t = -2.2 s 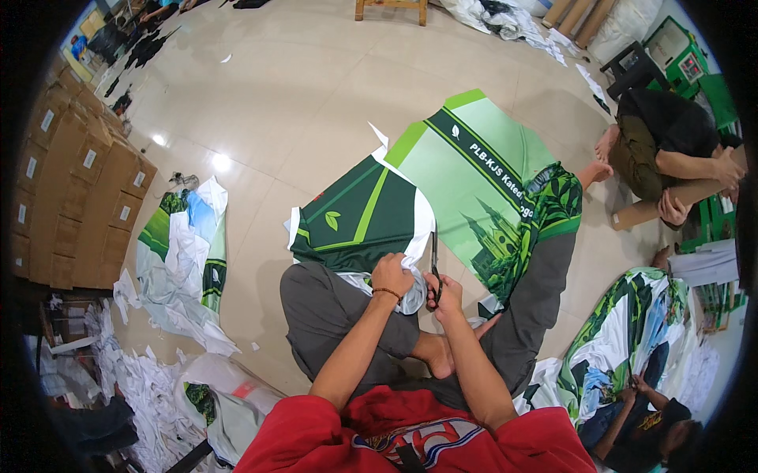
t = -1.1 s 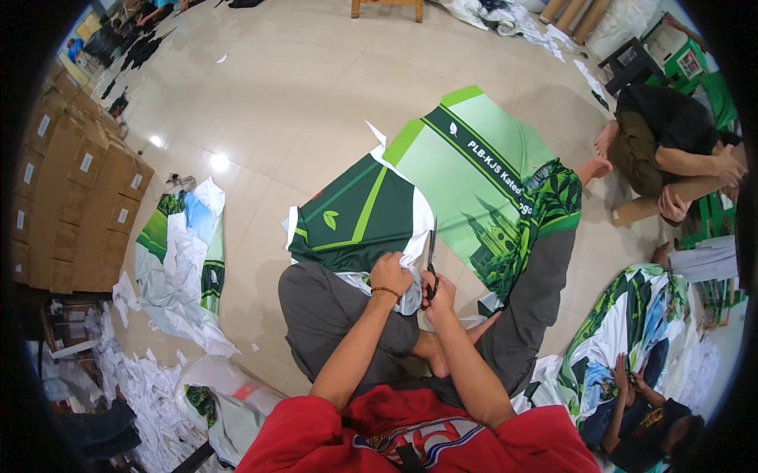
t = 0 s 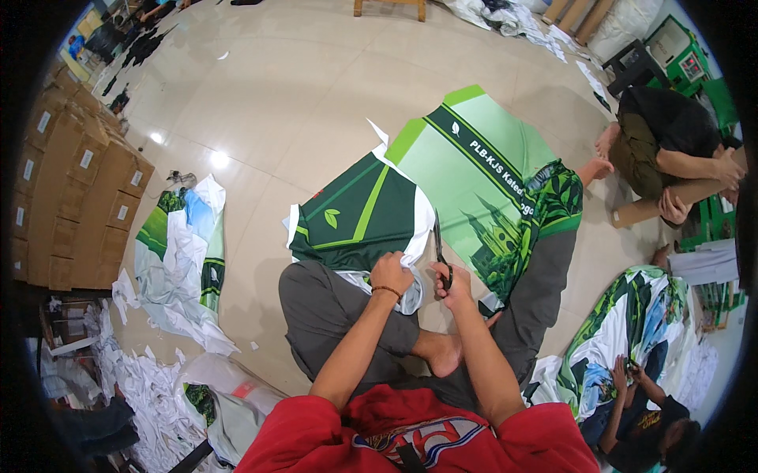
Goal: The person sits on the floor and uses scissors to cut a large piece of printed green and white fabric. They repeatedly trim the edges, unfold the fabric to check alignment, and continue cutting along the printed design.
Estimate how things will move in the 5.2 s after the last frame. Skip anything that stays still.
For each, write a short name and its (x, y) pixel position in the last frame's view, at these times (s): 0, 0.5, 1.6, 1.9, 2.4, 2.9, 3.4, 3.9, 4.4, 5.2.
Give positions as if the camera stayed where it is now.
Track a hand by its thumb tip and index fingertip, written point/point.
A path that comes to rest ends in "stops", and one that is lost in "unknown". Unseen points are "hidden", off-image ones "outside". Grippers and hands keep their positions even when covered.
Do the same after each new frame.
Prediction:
black scissors: (441, 258) (447, 249) (452, 230) (449, 219) (447, 209) (441, 199) (431, 189) (425, 181) (446, 214) (537, 257)
light green fabric panel with lettering: (487, 186) (487, 186) (487, 186) (487, 186) (487, 186) (487, 186) (487, 186) (487, 186) (487, 186) (466, 195)
dark green and white leaf-print fabric: (359, 220) (360, 219) (360, 219) (360, 217) (359, 217) (359, 216) (359, 216) (358, 216) (360, 214) (362, 237)
left hand: (402, 269)/(401, 257) (402, 270)/(401, 258) (400, 271)/(400, 260) (400, 272)/(400, 261) (400, 273)/(400, 262) (400, 274)/(400, 263) (401, 275)/(401, 264) (402, 277)/(401, 266) (402, 275)/(401, 264) (472, 288)/(472, 271)
right hand: (433, 265)/(441, 271) (440, 261)/(446, 262) (450, 243)/(457, 243) (448, 232)/(454, 231) (444, 221)/(450, 217) (440, 211)/(445, 206) (433, 201)/(438, 198) (426, 194)/(431, 190) (447, 225)/(451, 223) (531, 264)/(530, 260)

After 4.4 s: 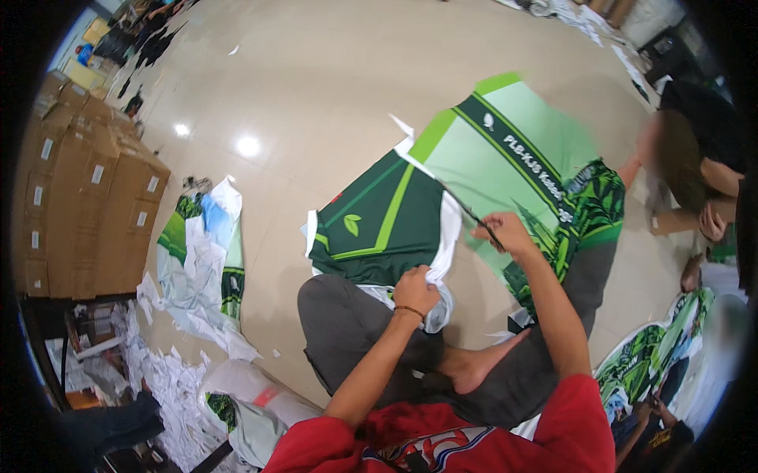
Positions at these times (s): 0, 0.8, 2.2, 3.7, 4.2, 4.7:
black scissors: (476, 220) (565, 265) (557, 255) hidden hidden hidden
light green fabric panel with lettering: (518, 177) (501, 194) outside (236, 446) stops
dark green and white leaf-print fabric: (381, 221) (383, 247) (383, 247) (441, 311) (437, 312) (501, 237)
left hand: (428, 285)/(427, 271) (502, 297)/(502, 279) outside (411, 358)/(423, 347) (271, 300)/(259, 283) (310, 119)/(322, 110)
right hand: (477, 232)/(482, 229) (565, 280)/(564, 275) (550, 275)/(551, 271) (520, 296)/(518, 291) (585, 373)/(590, 360) (646, 282)/(651, 274)

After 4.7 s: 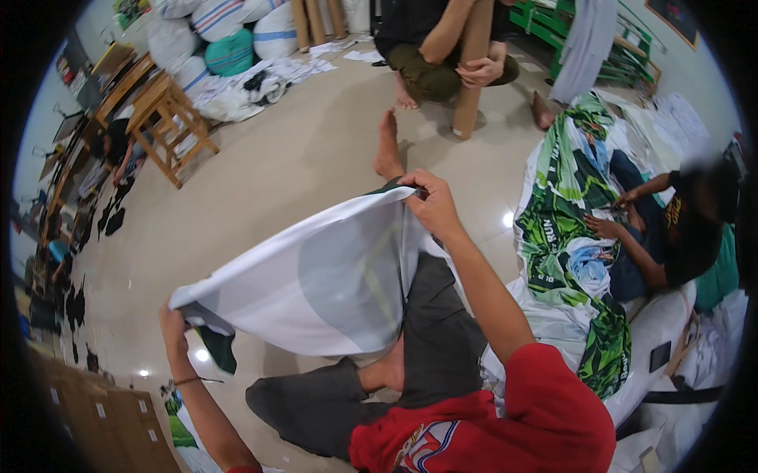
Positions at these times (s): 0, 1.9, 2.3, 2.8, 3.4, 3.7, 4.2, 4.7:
black scissors: hidden (404, 292) (404, 292) (404, 292) (402, 269) (387, 267) (368, 315) (379, 338)
dark green and white leaf-print fabric: (320, 278) (289, 290) (298, 286) (287, 222) (258, 272) (244, 284) (239, 296) (239, 296)
left hand: (174, 302)/(176, 294) (348, 341)/(342, 337) (295, 264)/(267, 266) (285, 247)/(265, 238) (281, 347)/(253, 328) (296, 341)/(270, 323) (286, 341)/(255, 329) (288, 342)/(252, 337)
right hand: (405, 198)/(400, 189) (382, 281)/(384, 269) (376, 278)/(380, 272) (380, 288)/(382, 275) (390, 303)/(385, 292) (385, 285)/(378, 275) (367, 329)/(367, 319) (373, 351)/(373, 349)

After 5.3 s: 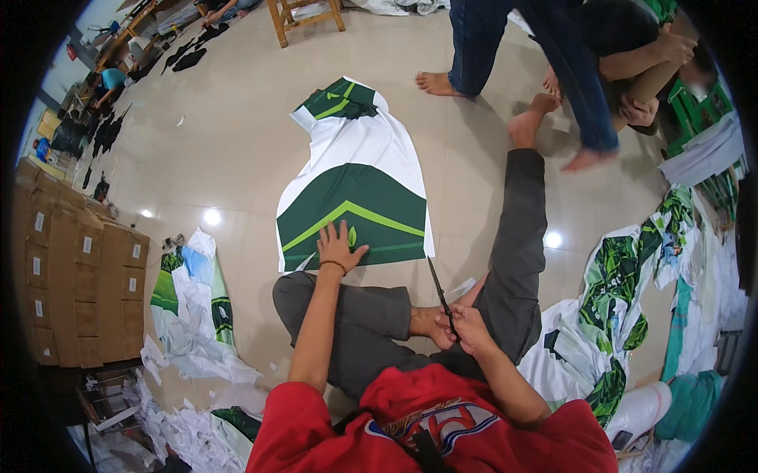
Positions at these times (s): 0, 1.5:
left hand: (367, 250)/(343, 222) (418, 263)/(417, 254)
right hand: (440, 316)/(441, 315) (429, 294)/(438, 301)

